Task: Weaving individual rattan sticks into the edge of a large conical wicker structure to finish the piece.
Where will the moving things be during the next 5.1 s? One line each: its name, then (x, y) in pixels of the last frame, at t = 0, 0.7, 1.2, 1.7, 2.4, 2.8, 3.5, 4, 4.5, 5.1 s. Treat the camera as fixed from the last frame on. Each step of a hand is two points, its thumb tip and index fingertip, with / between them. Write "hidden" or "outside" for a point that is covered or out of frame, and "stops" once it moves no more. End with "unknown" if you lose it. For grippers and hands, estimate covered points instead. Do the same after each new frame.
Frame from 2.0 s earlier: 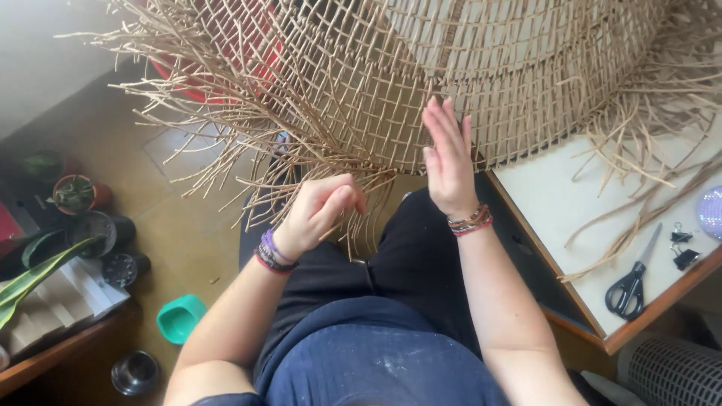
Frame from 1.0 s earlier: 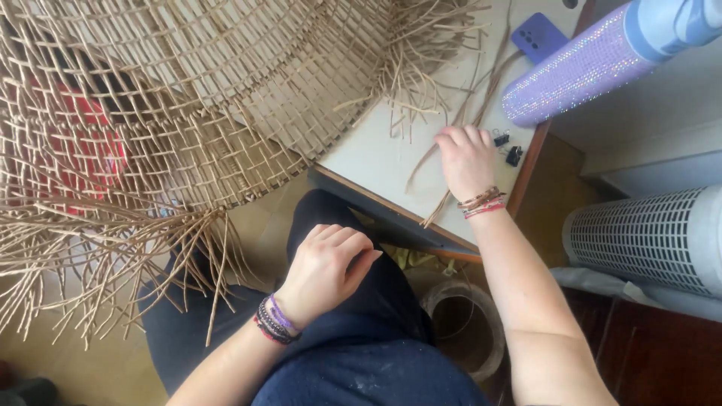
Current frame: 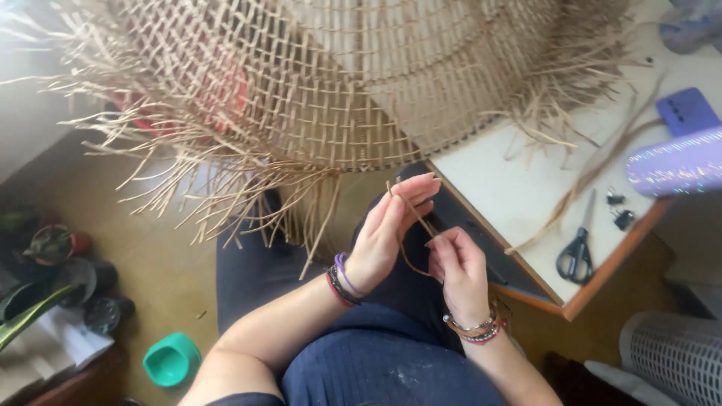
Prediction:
thin tan rattan stick: (424, 272) (386, 249) (419, 245) (388, 185) (397, 178) (377, 178) (353, 178) (355, 188) (350, 181) (347, 178)
left hand: (398, 197)/(427, 178) (366, 188)/(380, 209) (342, 188)/(366, 176) (353, 172)/(355, 173) (352, 185)/(353, 171) (347, 182)/(340, 170) (349, 183)/(358, 193) (342, 198)/(344, 201) (330, 174)/(347, 142) (251, 93)/(277, 128)
right hand: (440, 237)/(428, 247) (397, 251)/(386, 269) (429, 242)/(420, 222) (390, 186)/(386, 181) (387, 180)/(382, 175) (368, 179)/(361, 174) (346, 184)/(357, 163) (353, 213)/(357, 205) (364, 187)/(358, 188) (358, 193)/(365, 198)

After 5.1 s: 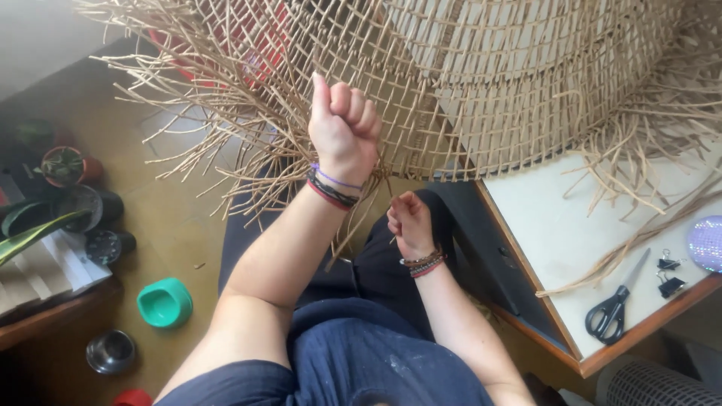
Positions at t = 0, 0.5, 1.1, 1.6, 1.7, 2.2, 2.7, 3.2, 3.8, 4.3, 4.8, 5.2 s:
thin tan rattan stick: (388, 180) (388, 194) (374, 205) (391, 243) (402, 238) (402, 238) hidden hidden hidden hidden hidden hidden
thin tan rattan stick: hidden hidden hidden hidden hidden (638, 262) (516, 305) (445, 336) (425, 277) (469, 289) (448, 232) (402, 188)
left hand: (313, 75)/(334, 121) (413, 234)/(397, 239) (392, 227)/(386, 235) (423, 271)/(407, 239) (459, 278)/(448, 261) (550, 326)/(539, 318) (500, 201)/(529, 206) (464, 247)/(501, 245) (432, 213)/(440, 245) (397, 195)/(422, 199) (396, 197)/(386, 175) (405, 183)/(393, 164)
right hand: (392, 196)/(400, 203) (404, 254)/(399, 271) (387, 173)/(385, 137) (440, 219)/(447, 196) (512, 242)/(512, 231) (637, 276)/(630, 281) (519, 363)/(505, 356) (465, 283)/(444, 294) (415, 284)/(421, 304) (484, 290)/(470, 270) (444, 243)/(441, 230) (399, 195)/(401, 184)

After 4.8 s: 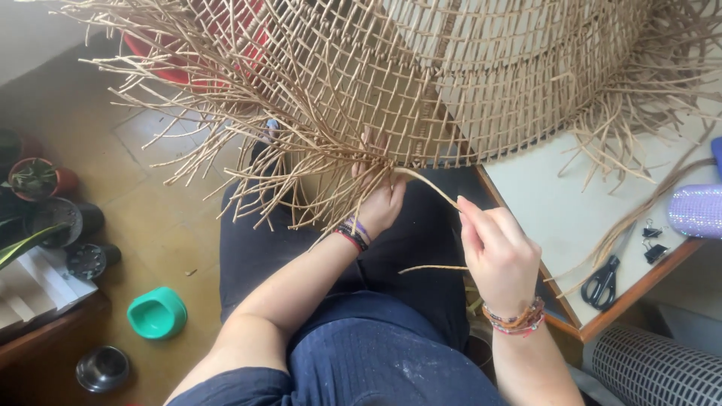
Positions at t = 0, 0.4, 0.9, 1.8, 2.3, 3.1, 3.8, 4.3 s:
thin tan rattan stick: (460, 209) (412, 170) (401, 189) (410, 165) (407, 168) (413, 218) (394, 180) hidden
left hand: (405, 180)/(392, 160) (412, 165)/(398, 149) (400, 239)/(393, 247) (425, 175)/(426, 185) (371, 67)/(386, 108) (421, 210)/(401, 212) (402, 184)/(375, 192) (531, 260)/(529, 247)
right hand: (461, 219)/(458, 206) (411, 177)/(412, 166) (406, 216)/(394, 210) (423, 180)/(415, 175) (409, 196)/(415, 205) (427, 150)/(412, 124) (392, 176)/(405, 121) (524, 219)/(534, 199)

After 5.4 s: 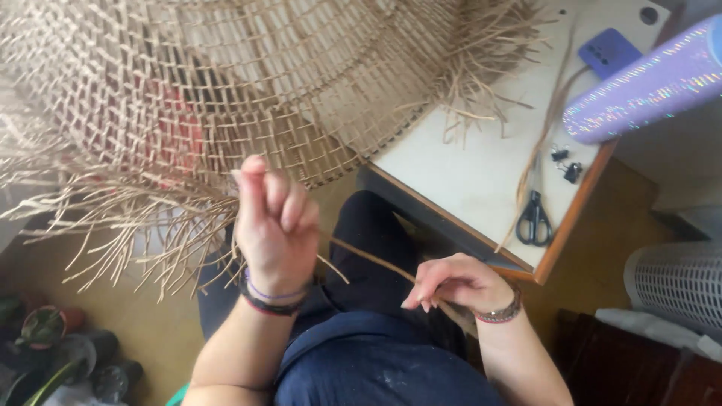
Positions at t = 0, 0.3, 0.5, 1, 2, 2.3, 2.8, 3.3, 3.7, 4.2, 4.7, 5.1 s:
thin tan rattan stick: (372, 258) (352, 275) (341, 274) (333, 234) (340, 212) (317, 202) (308, 211) (292, 199) (286, 217) (284, 193) (280, 216) (286, 255)
left hand: (236, 172)/(259, 163) (297, 203)/(324, 214) (315, 212)/(334, 199) (315, 206)/(330, 222) (298, 198)/(291, 188) (311, 201)/(303, 195) (331, 255)/(327, 269) (298, 179)/(287, 173) (290, 224)/(284, 185) (188, 120)/(214, 150) (298, 223)/(292, 238) (293, 237)/(287, 251)
right hand: (435, 291)/(419, 300) (370, 235)/(369, 252) (346, 229)/(338, 247) (346, 247)/(346, 246) (335, 222)/(328, 212) (303, 213)/(299, 204) (307, 228)/(302, 229) (305, 202)/(299, 194) (306, 201)/(303, 211) (318, 216)/(333, 223) (320, 249)/(322, 267) (297, 191)/(284, 157)

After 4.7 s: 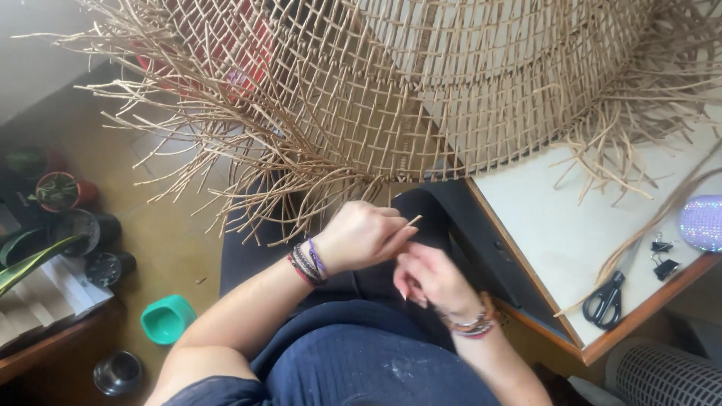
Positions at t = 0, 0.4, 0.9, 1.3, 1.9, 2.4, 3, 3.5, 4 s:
thin tan rattan stick: (393, 214) (377, 253) (468, 260) hidden hidden hidden hidden hidden hidden
thin tan rattan stick: hidden hidden hidden (636, 247) (666, 253) (480, 283) (415, 321) (422, 258) (459, 267)
left hand: (409, 229)/(390, 239) (392, 238)/(372, 246) (480, 318)/(484, 273) (542, 340)/(536, 327) (535, 321)/(525, 316) (434, 164)/(464, 156) (412, 206)/(434, 188) (413, 190)/(425, 200) (408, 197)/(434, 203)
right hand: (403, 255)/(398, 274) (394, 183)/(401, 145) (608, 260)/(633, 259) (614, 245)/(638, 260) (667, 258)/(686, 268) (497, 321)/(475, 313) (431, 269)/(422, 297) (425, 269)/(414, 271) (468, 274)/(454, 275)

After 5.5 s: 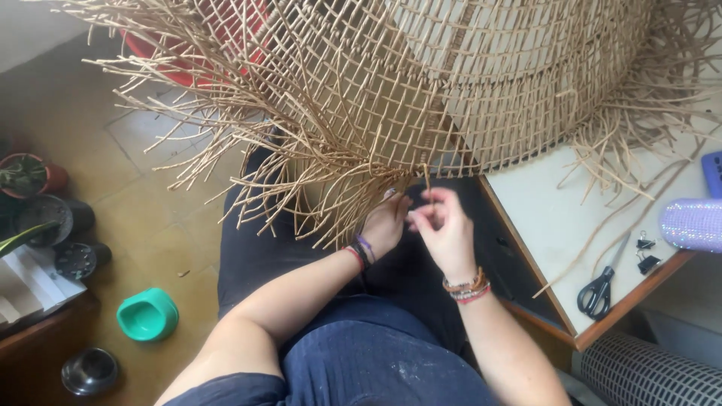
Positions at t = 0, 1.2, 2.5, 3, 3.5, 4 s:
thin tan rattan stick: (428, 184) (441, 185) (430, 230) (454, 229) stops
thin tan rattan stick: (604, 221) (604, 221) (604, 221) (604, 221) (627, 242) (487, 262)
left hand: (409, 198)/(410, 203) (440, 174)/(441, 204) (437, 228)/(412, 235) (475, 286)/(467, 247) (579, 337)/(571, 325) (451, 156)/(482, 170)
right hand: (413, 214)/(425, 195) (439, 198)/(431, 190) (422, 139)/(433, 94) (501, 212)/(499, 197) (608, 263)/(621, 252) (565, 328)/(550, 321)

